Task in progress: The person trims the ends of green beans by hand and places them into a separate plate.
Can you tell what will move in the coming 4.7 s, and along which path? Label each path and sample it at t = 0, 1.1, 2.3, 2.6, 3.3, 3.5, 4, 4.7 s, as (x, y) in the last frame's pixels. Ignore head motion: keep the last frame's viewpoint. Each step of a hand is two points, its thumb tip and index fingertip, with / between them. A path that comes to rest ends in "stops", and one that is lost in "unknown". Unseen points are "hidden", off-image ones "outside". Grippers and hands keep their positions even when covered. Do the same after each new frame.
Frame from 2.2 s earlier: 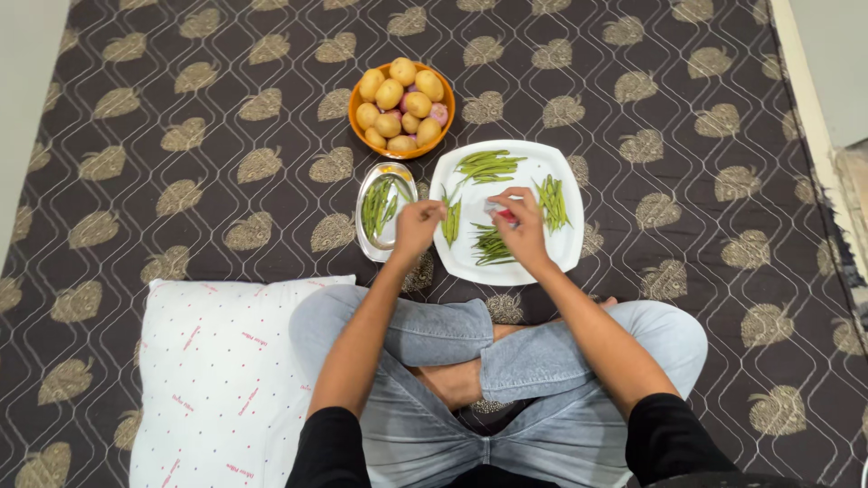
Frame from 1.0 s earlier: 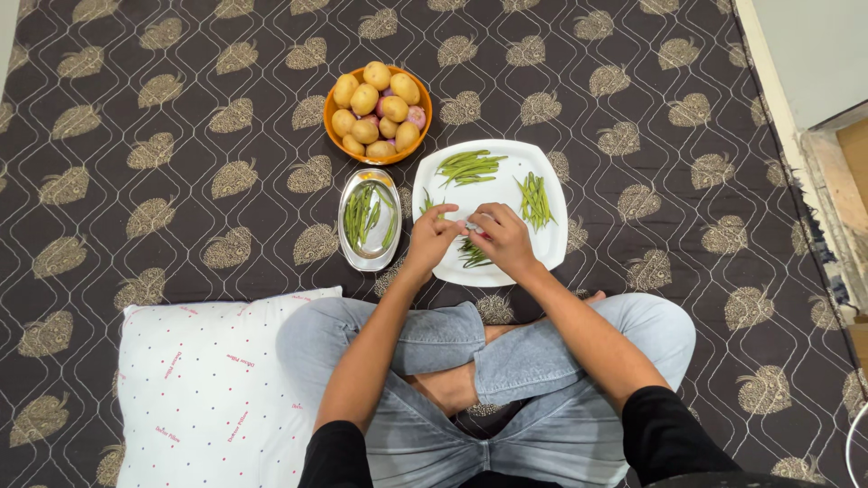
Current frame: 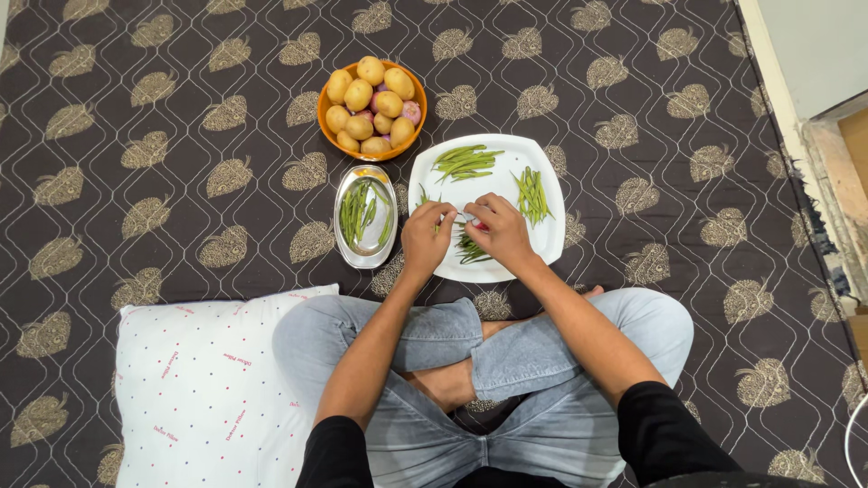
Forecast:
small red and white cutter: (473, 221) (479, 221) (491, 212) (499, 207) (492, 208) (499, 203) (485, 217) (467, 214)
single green bean: (441, 224) (440, 224) (411, 180) (442, 200) (475, 204) (467, 196) (474, 197) (459, 192)
left hand: (455, 214)/(453, 211) (458, 214)/(456, 211) (393, 180)/(394, 179) (429, 193)/(430, 194) (465, 219)/(471, 210) (457, 214)/(460, 207) (461, 214)/(468, 210) (451, 206)/(458, 208)
right hand: (469, 223)/(467, 209) (472, 226)/(468, 213) (482, 217)/(481, 209) (492, 196)/(487, 196) (478, 202)/(475, 202) (483, 200)/(488, 193) (473, 216)/(470, 207) (469, 212)/(462, 211)

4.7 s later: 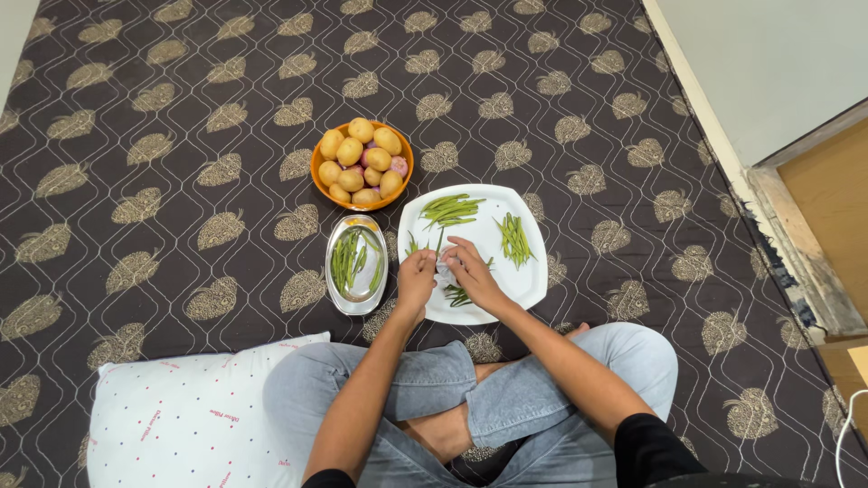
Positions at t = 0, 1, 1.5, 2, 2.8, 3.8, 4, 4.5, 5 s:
small red and white cutter: (449, 262) (456, 268) (461, 266) (460, 264) (467, 263) (467, 259) (464, 265) (468, 257) (469, 256)
single green bean: (439, 243) (452, 249) (452, 251) (450, 255) (447, 260) stops
left hand: (433, 255)/(439, 257) (440, 259)/(449, 258) (446, 259)/(454, 257) (440, 261)/(443, 257) (446, 263)/(453, 257) stops
right hand: (451, 260)/(444, 259) (451, 267)/(446, 258) (451, 266)/(451, 258) (454, 264)/(452, 256) (455, 262)/(453, 253) (456, 259)/(454, 249) (454, 263)/(450, 254) (457, 256)/(454, 247) (459, 254)/(456, 245)

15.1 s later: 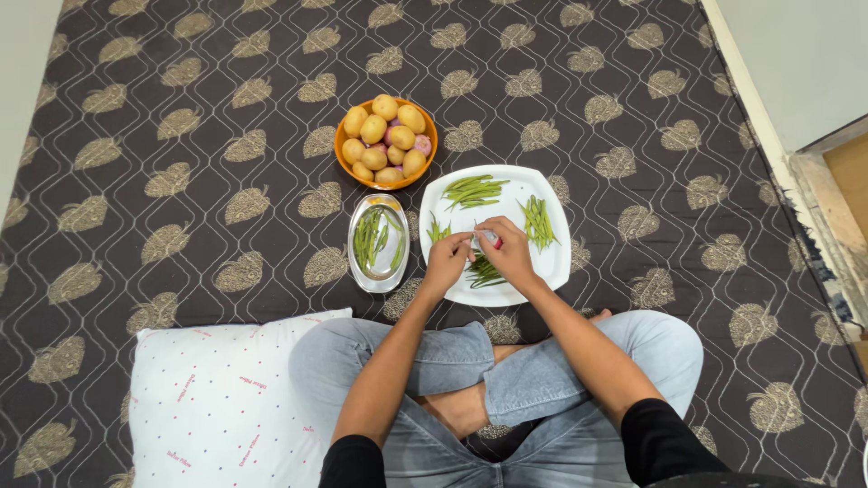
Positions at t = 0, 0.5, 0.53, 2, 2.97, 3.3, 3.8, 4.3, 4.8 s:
small red and white cutter: (490, 239) (482, 246) (484, 245) (481, 275) (484, 266) (486, 264) (483, 267) (484, 269) (476, 268)
single green bean: (469, 243) (464, 247) (463, 245) (463, 273) (462, 263) stops
left hand: (467, 243)/(475, 236) (463, 247)/(471, 240) (461, 248)/(469, 241) (465, 271)/(474, 264) (462, 264)/(471, 256) (463, 265)/(470, 256) (465, 265)/(472, 259) (468, 265)/(470, 256) (461, 262)/(466, 261)
right hand: (478, 236)/(478, 229) (479, 244)/(477, 235) (477, 245)/(475, 236) (472, 269)/(472, 262) (474, 259)/(473, 251) (475, 257)/(475, 250) (473, 262)/(472, 252) (476, 259)/(474, 257) (471, 264)/(471, 256)

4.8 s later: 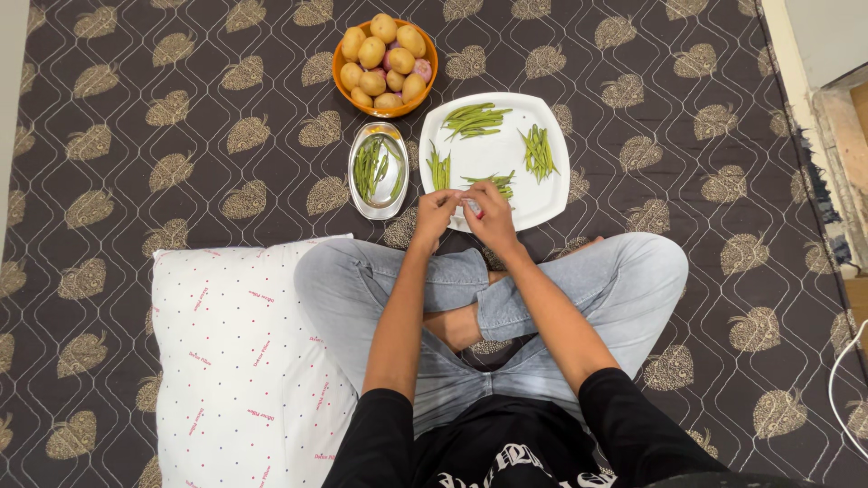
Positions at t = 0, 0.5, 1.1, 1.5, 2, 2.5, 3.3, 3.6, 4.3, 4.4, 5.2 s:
small red and white cutter: (472, 206) (480, 202) (478, 203) (479, 202) (481, 199) (476, 203) (480, 202) (481, 202) (484, 198) (483, 201) (538, 171)
right hand: (467, 202)/(467, 193) (469, 197)/(468, 189) (467, 198)/(466, 190) (469, 196)/(468, 188) (472, 195)/(471, 187) (468, 197)/(467, 189) (470, 195)/(470, 188) (471, 196)/(469, 188) (473, 193)/(472, 186) (471, 194)/(471, 188) (519, 168)/(519, 162)

